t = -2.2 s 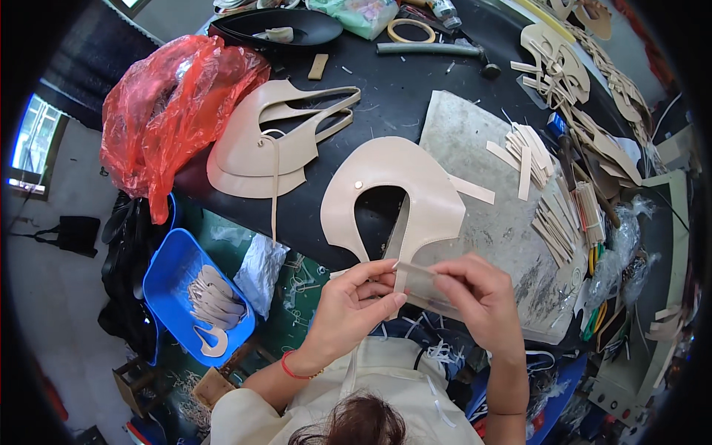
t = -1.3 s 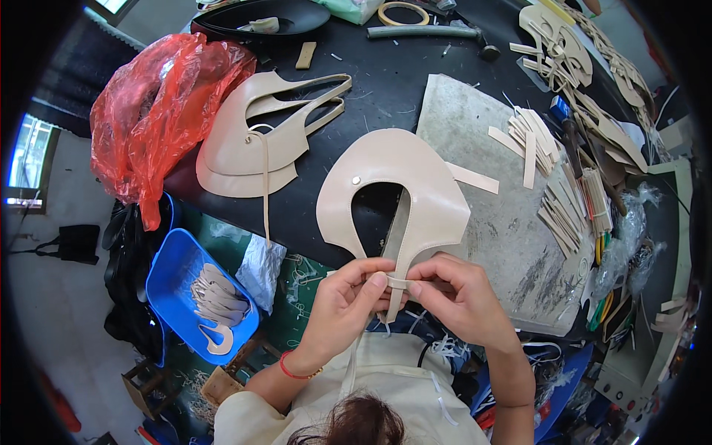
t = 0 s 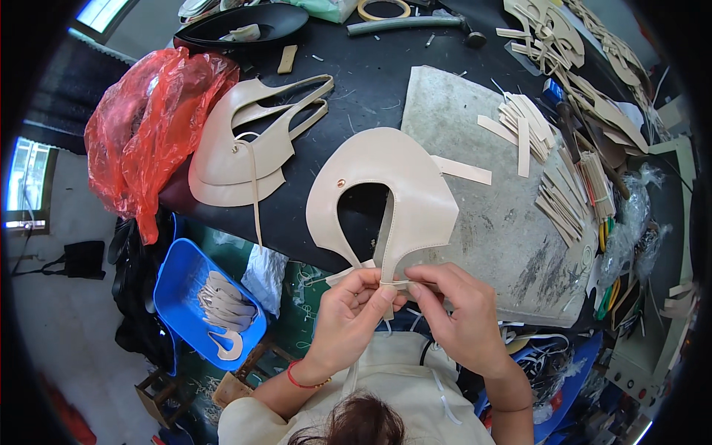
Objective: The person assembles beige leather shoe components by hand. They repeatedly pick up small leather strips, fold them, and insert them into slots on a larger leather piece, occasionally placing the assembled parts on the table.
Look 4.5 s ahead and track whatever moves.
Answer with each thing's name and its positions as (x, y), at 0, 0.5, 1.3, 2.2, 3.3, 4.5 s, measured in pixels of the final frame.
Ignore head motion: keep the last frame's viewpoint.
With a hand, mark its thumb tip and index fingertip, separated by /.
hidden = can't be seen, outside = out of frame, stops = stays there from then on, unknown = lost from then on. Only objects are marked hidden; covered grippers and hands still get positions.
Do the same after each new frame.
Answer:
beige leather shoe upper: (385, 165) (348, 143) (423, 137) (530, 20) (553, 24) (553, 24)
narrow beige leather strip: (405, 285) (400, 251) (473, 244) hidden hidden hidden
wide beige leather strip: (462, 170) (452, 167) (477, 237) hidden hidden hidden
left hand: (391, 289)/(394, 277) (360, 262)/(364, 245) (455, 249)/(446, 238) (580, 145)/(574, 127) (486, 276)/(488, 268) (470, 256)/(475, 254)
right hand: (419, 290)/(418, 273) (452, 213)/(469, 169) (497, 241)/(497, 234) (553, 286)/(557, 284) (507, 279)/(516, 266) (554, 298)/(560, 283)

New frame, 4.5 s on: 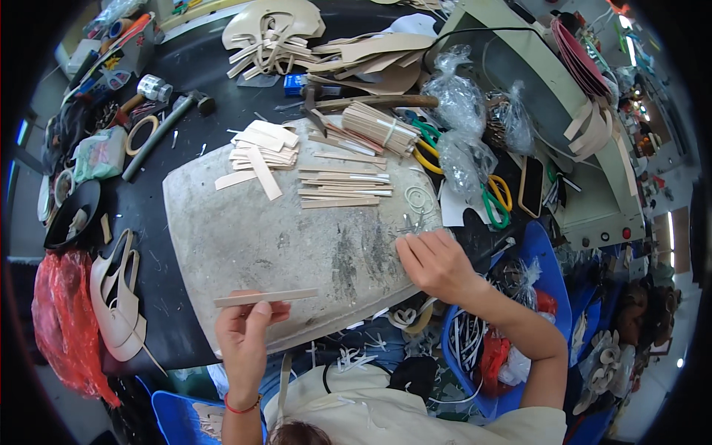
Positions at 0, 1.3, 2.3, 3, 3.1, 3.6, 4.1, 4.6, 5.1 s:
beige leather shoe upper: (115, 317) (115, 317) (108, 325) (213, 333) (216, 332) (223, 341) (229, 347) (224, 351) (224, 352)
narrow beige leather strip: (265, 297) (285, 306) (295, 277) (279, 302) (268, 305) (267, 314) (280, 325) (291, 319) (274, 325)
left hand: (262, 304)/(269, 297) (285, 311)/(297, 304) (127, 284)/(116, 272) (268, 329)/(257, 295) (276, 328)/(265, 293) (272, 326)/(262, 297) (273, 331)/(266, 314) (268, 330)/(268, 316) (275, 332)/(270, 325)
right hand: (415, 260)/(408, 244) (323, 317)/(319, 302) (318, 288)/(303, 278) (303, 305)/(293, 294) (296, 308)/(287, 297) (290, 315)/(284, 310) (288, 328)/(285, 316) (289, 326)/(292, 306) (290, 326)/(282, 314)

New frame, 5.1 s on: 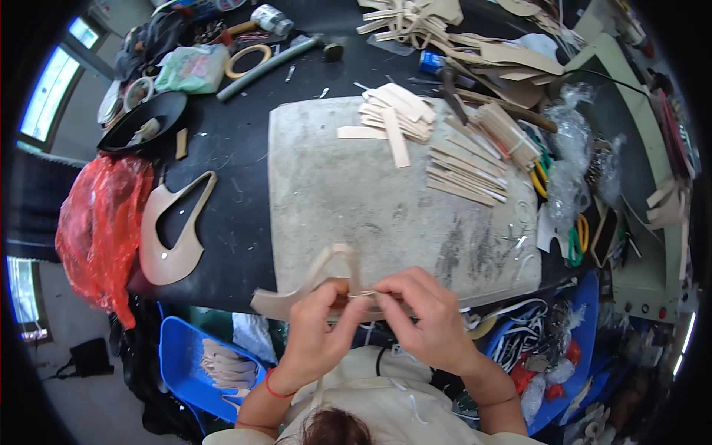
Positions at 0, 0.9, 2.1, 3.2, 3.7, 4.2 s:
beige leather shoe upper: (287, 305) (303, 307) (315, 314) (302, 315) (313, 322) (290, 292)
narrow beige leather strip: (365, 294) (315, 266) (338, 274) (318, 274) (350, 289) (397, 278)
wide beige leather strip: (396, 138) (389, 140) (392, 249) (384, 255) (390, 269) (399, 271)
left hand: (362, 301)/(356, 292) (284, 277)/(290, 264) (305, 283)/(308, 268) (283, 286)/(288, 271) (318, 295)/(320, 280) (380, 272)/(379, 257)
right hand: (385, 299)/(383, 285) (403, 166)/(401, 157) (394, 279)/(400, 248) (393, 274)/(395, 257) (426, 268)/(419, 250) (419, 287)/(419, 282)

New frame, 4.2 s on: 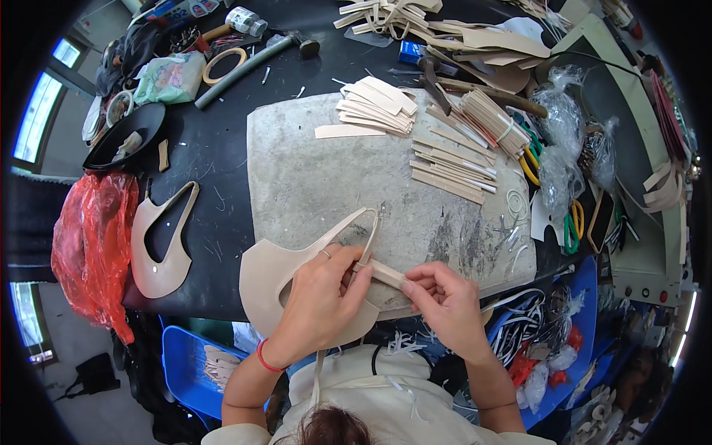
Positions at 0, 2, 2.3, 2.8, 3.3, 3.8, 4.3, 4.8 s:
beige leather shoe upper: (274, 300) (264, 304) (264, 304) (264, 304) (264, 304) (277, 311) (240, 190) (274, 181)
narrow beige leather strip: (385, 277) (344, 222) (344, 222) (344, 222) (344, 222) (345, 221) (305, 317) hidden
wide beige leather strip: (386, 270) (337, 215) (337, 215) (337, 215) (337, 215) (339, 214) (300, 313) hidden
narrow beige leather strip: hidden (348, 271) (330, 260) (357, 265) (361, 272) (377, 242) (397, 238) (357, 256)
left hand: (366, 273)/(365, 257) (338, 277)/(347, 262) (314, 262)/(325, 249) (354, 269)/(366, 259) (361, 278)/(372, 268) (295, 251)/(276, 222) (299, 261)/(329, 250) (332, 299)/(312, 256)
right hand: (408, 285)/(408, 279) (421, 277)/(418, 264) (497, 267)/(495, 249) (465, 267)/(461, 251) (404, 291)/(413, 278) (405, 270)/(399, 247) (410, 258)/(401, 253) (373, 271)/(363, 260)

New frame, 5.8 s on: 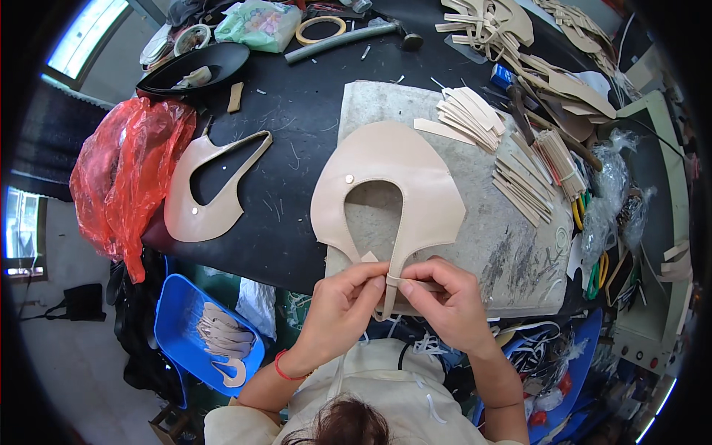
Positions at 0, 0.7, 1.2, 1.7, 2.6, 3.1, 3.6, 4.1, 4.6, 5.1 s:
beige leather shoe upper: (389, 158) (392, 162) (370, 163) (307, 162) (388, 142) (385, 140) (452, 16) (492, 3) stops
narrow beige leather strip: (398, 283) (412, 281) (374, 258) (334, 247) (427, 245) (434, 244) hidden hidden hidden hidden
wide beige leather strip: (442, 130) (442, 130) (442, 130) (416, 150) (430, 238) (436, 237) hidden hidden hidden hidden
narrow beige leather strip: hidden hidden hidden hidden hidden hidden hidden hidden (506, 190) (441, 228)
leather strip with white backing: hidden hidden hidden hidden hidden hidden hidden hidden (500, 172) (466, 204)
left hand: (384, 280)/(389, 265) (393, 281)/(396, 277) (341, 266)/(345, 265) (294, 254)/(304, 241) (416, 247)/(406, 241) (411, 242)/(401, 239) (496, 114)/(480, 105) (464, 183)/(471, 157) (443, 276)/(451, 259) (440, 230)/(450, 236)
right hand: (405, 285)/(404, 277) (418, 285)/(421, 268) (422, 255)/(428, 234) (434, 180)/(433, 164) (444, 239)/(450, 235) (469, 233)/(479, 235) (511, 264)/(515, 257) (526, 188)/(525, 187) (521, 195)/(523, 187) (467, 248)/(467, 230)

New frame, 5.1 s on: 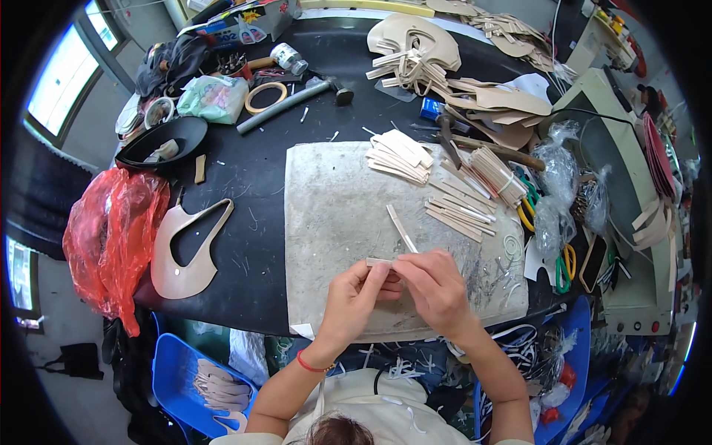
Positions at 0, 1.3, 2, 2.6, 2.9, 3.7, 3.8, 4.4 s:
narrow beige leather strip: (382, 263) (371, 295) (345, 279) (370, 293) (366, 293) (373, 290) (377, 292) (366, 276)
left hand: (381, 264)/(394, 268) (376, 301)/(377, 294) (335, 278)/(346, 273) (364, 296)/(373, 291) (361, 297)/(371, 290) (373, 295)/(382, 290) (374, 295)/(383, 291) (344, 283)/(347, 270)
right hand: (409, 275)/(403, 260) (396, 303)/(389, 290) (502, 295)/(503, 277) (488, 277)/(490, 264) (479, 279)/(478, 267) (419, 316)/(419, 295) (414, 317)/(414, 296) (393, 295)/(388, 276)

